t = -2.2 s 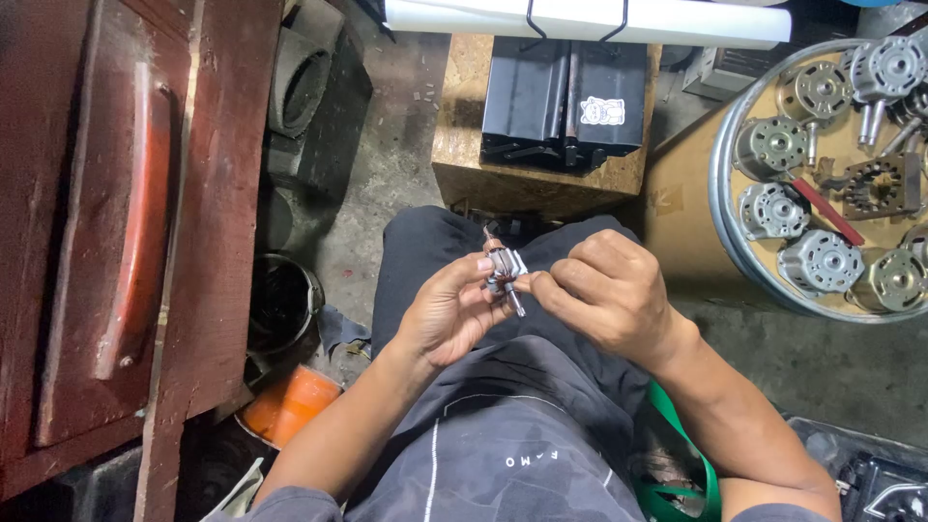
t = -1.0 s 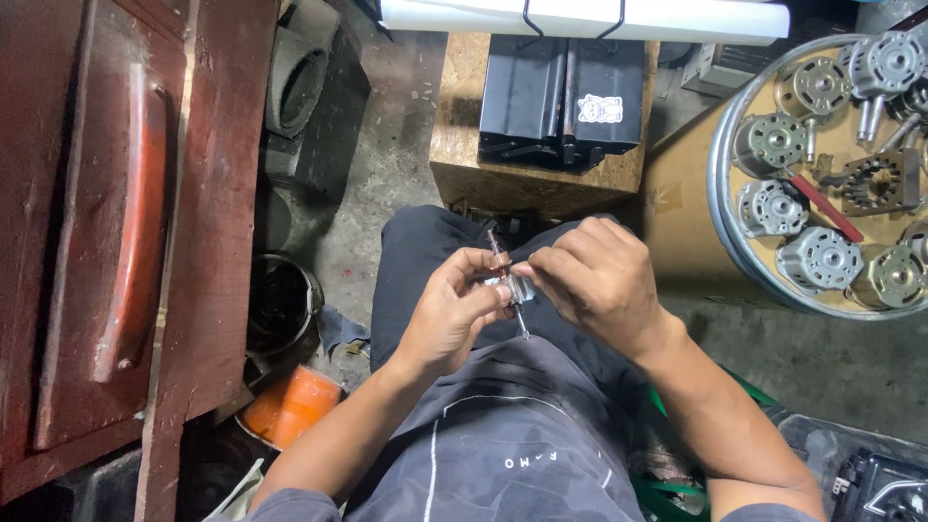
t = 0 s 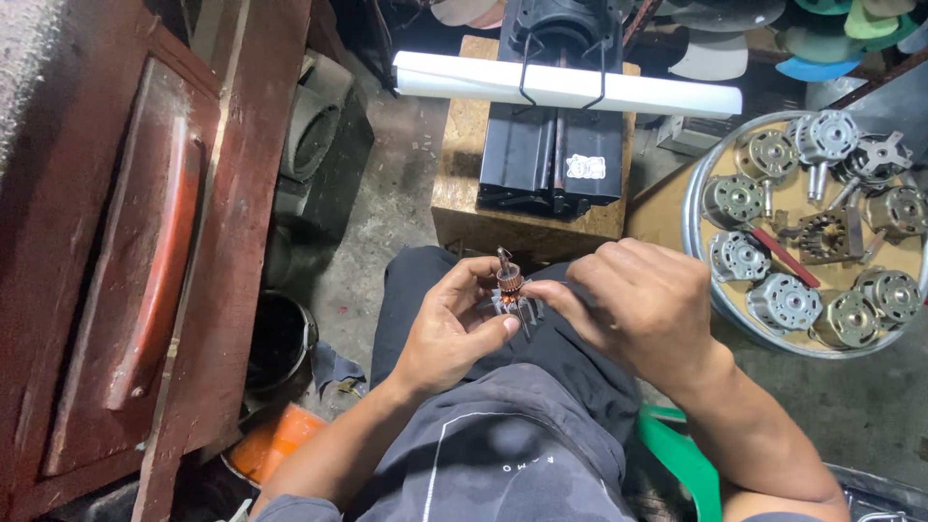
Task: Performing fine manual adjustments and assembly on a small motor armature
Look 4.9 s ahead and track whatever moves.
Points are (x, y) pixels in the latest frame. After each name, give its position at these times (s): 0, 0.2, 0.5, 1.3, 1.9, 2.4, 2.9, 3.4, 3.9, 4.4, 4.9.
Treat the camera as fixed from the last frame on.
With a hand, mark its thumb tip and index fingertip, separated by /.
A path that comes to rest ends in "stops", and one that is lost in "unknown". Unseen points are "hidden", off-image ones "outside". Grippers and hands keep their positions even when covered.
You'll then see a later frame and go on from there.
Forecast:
small motor armature: (512, 296) (515, 296) (520, 301) (501, 275) (496, 267) (507, 282) (512, 287) (514, 294) (515, 301) (511, 302) (499, 276)
left hand: (517, 325)/(511, 274) (515, 324)/(514, 275) (515, 325)/(515, 279) (487, 289)/(497, 248) (478, 275)/(492, 250) (501, 277)/(501, 268) (511, 282)/(506, 272) (517, 310)/(509, 272) (513, 321)/(515, 280) (508, 320)/(510, 279) (481, 289)/(500, 251)
right hand: (538, 279)/(576, 285) (545, 275)/(584, 287) (549, 271)/(586, 285) (548, 277)/(577, 299) (544, 296)/(563, 310) (525, 280)/(548, 287) (528, 263)/(553, 270) (533, 259)/(564, 268) (542, 269)/(574, 276) (540, 274)/(569, 286) (537, 285)/(554, 297)

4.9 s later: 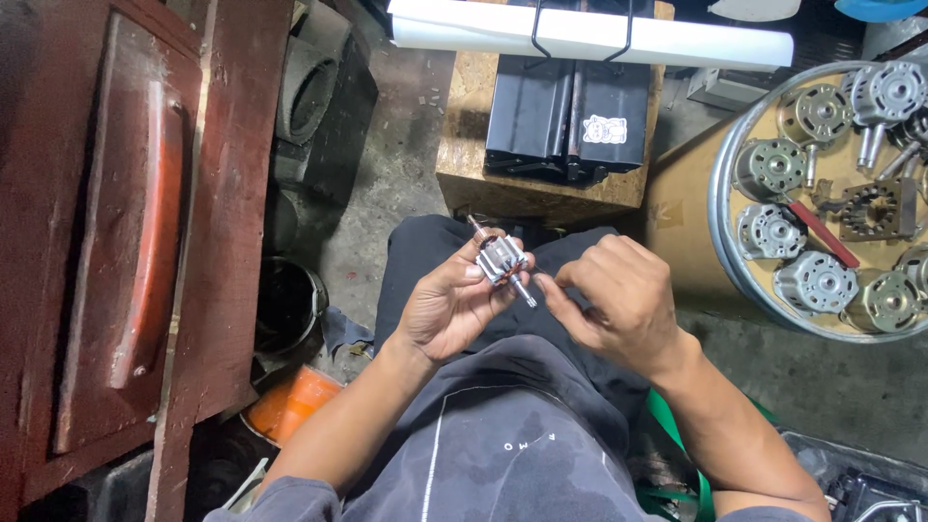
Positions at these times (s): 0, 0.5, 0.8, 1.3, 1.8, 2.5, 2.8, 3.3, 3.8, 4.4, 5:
small motor armature: (500, 260) (502, 255) (504, 263) (505, 268) (509, 275) (512, 283) (514, 290) (510, 297) (490, 268) (495, 259) (502, 274)
left hand: (481, 274)/(502, 232) (481, 267)/(494, 236) (491, 263)/(493, 250) (505, 260)/(497, 251) (514, 277)/(503, 255) (512, 302)/(507, 261) (507, 314)/(514, 270) (504, 321)/(513, 275) (471, 283)/(491, 240) (474, 271)/(485, 240) (494, 268)/(495, 259)
right hand: (539, 274)/(558, 287) (546, 283)/(556, 296) (533, 278)/(550, 289) (532, 264)/(535, 267) (527, 257)/(538, 257) (537, 258)/(562, 269) (546, 255)/(584, 277) (547, 254)/(581, 279) (538, 274)/(571, 304) (535, 285)/(556, 309) (520, 276)/(540, 281)

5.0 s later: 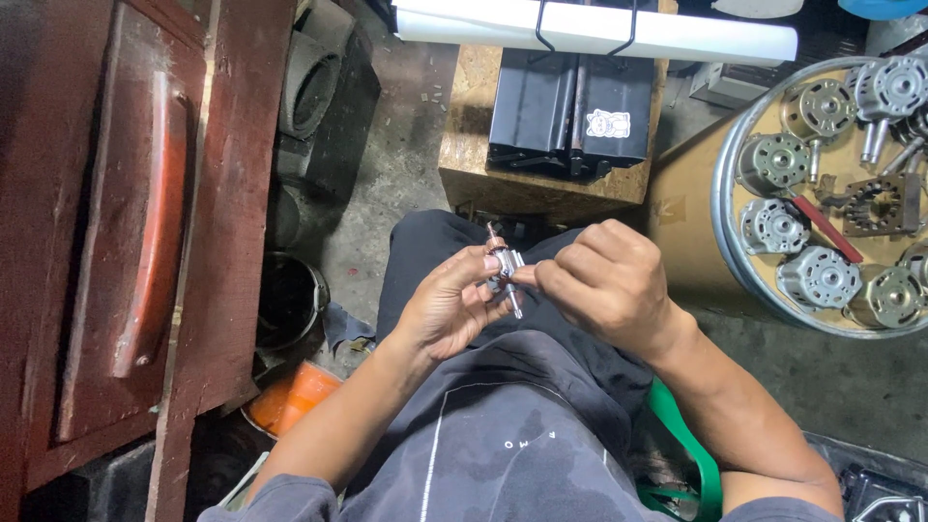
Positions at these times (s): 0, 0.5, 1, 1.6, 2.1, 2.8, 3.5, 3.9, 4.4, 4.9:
small motor armature: (505, 268) (508, 273) (509, 278) (517, 285) (513, 290) (513, 293) (499, 290) (497, 287) (496, 274) (493, 276)
left hand: (497, 263)/(498, 254) (508, 269)/(504, 257) (515, 288)/(504, 254) (514, 316)/(516, 266) (507, 312)/(513, 266) (507, 317)/(512, 275) (480, 295)/(517, 254) (475, 290)/(514, 251) (476, 278)/(514, 240) (471, 282)/(513, 243)
right hand: (524, 270)/(544, 274) (534, 254)/(550, 258) (531, 255)/(547, 262) (550, 270)/(588, 276) (549, 265)/(578, 271) (549, 258)/(574, 272) (549, 259)/(574, 280) stops

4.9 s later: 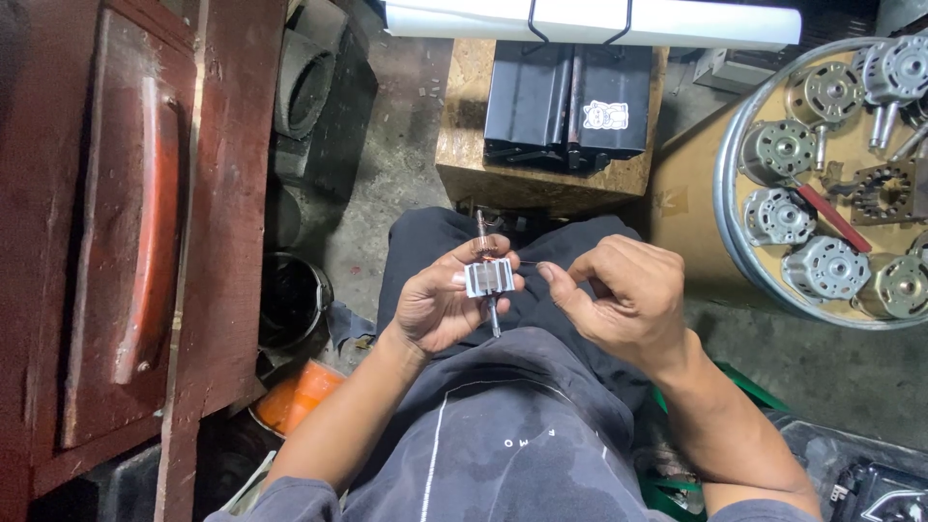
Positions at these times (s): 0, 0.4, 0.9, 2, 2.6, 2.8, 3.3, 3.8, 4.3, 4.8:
small motor armature: (489, 276) (488, 278) (486, 264) (488, 244) (471, 250) (472, 258) (488, 273) (508, 284) (514, 288) (508, 298)
thin copper wire: (529, 264) (530, 260) (525, 274) (489, 276) hidden hidden hidden hidden hidden (537, 265)
left hand: (466, 282)/(509, 241) (468, 282)/(509, 245) (468, 273)/(505, 236) (464, 256)/(499, 225) (453, 239)/(470, 236) (459, 249)/(470, 245) (480, 266)/(492, 263) (511, 297)/(510, 257) (503, 307)/(519, 263) (496, 322)/(519, 277)
right hand: (543, 263)/(572, 286) (546, 258)/(572, 282) (539, 270)/(562, 293) (497, 284)/(489, 285) (466, 266)/(458, 266) (456, 260)/(461, 259) (496, 256)/(498, 256) (520, 262)/(530, 260) (538, 270)/(559, 272) (550, 256)/(579, 274)

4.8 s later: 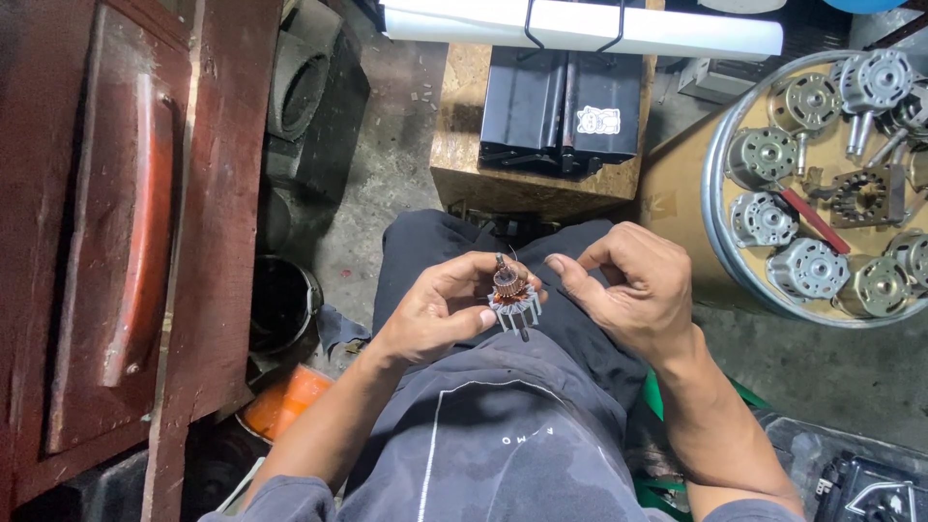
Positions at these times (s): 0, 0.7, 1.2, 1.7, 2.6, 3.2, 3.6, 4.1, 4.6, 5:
small motor armature: (512, 297) (493, 281) (495, 259) (498, 270) (504, 279) (507, 286) (506, 290) (503, 292) (497, 260) (495, 257)
thin copper wire: (539, 265) (533, 283) (524, 286) hidden hidden hidden (528, 267) (530, 265) (533, 272) (522, 281)
left hand: (500, 321)/(523, 277) (471, 289)/(496, 249) (474, 269)/(501, 233) (487, 262)/(493, 259) (510, 281)/(501, 260) (501, 307)/(502, 258) (501, 314)/(510, 266) (493, 309)/(504, 262) (475, 274)/(497, 234) (474, 269)/(497, 236)
right hand: (552, 256)/(581, 273) (546, 280)/(569, 298) (528, 299)/(534, 303) (527, 286)/(526, 286) (526, 258)/(529, 257) (533, 261)/(565, 265) (538, 260)/(573, 273) (541, 259)/(570, 275) (534, 277)/(556, 290) (530, 290)/(540, 296)

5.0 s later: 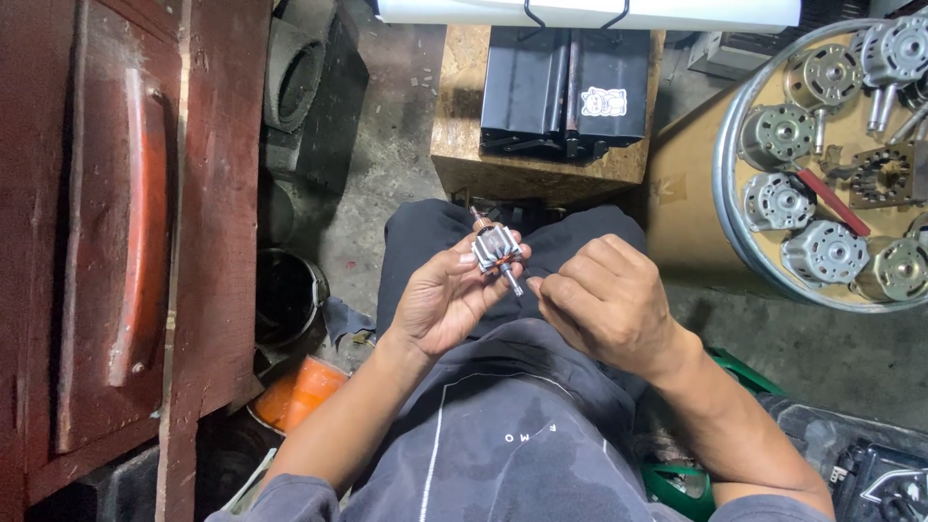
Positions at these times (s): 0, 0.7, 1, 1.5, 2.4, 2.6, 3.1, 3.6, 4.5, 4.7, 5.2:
small motor armature: (496, 249) (502, 269) (506, 271) (509, 278) (509, 285) (508, 285) (485, 256) (488, 251) (495, 264) (499, 268) (504, 276)
left hand: (475, 262)/(498, 228) (498, 260)/(501, 255) (506, 267)/(503, 255) (509, 297)/(508, 254) (501, 310)/(508, 263) (499, 309)/(507, 265) (464, 272)/(485, 230) (468, 265)/(495, 230) (486, 259)/(491, 252) (492, 261)/(495, 251) (505, 280)/(501, 253)
right hand: (532, 285)/(542, 291) (530, 265)/(533, 261) (524, 253)/(531, 249) (530, 257)/(562, 254) (546, 249)/(587, 276) (545, 248)/(588, 277) (542, 268)/(576, 301) (539, 280)/(566, 307) (524, 272)/(539, 283) (518, 266)/(531, 272) (522, 252)/(536, 257)

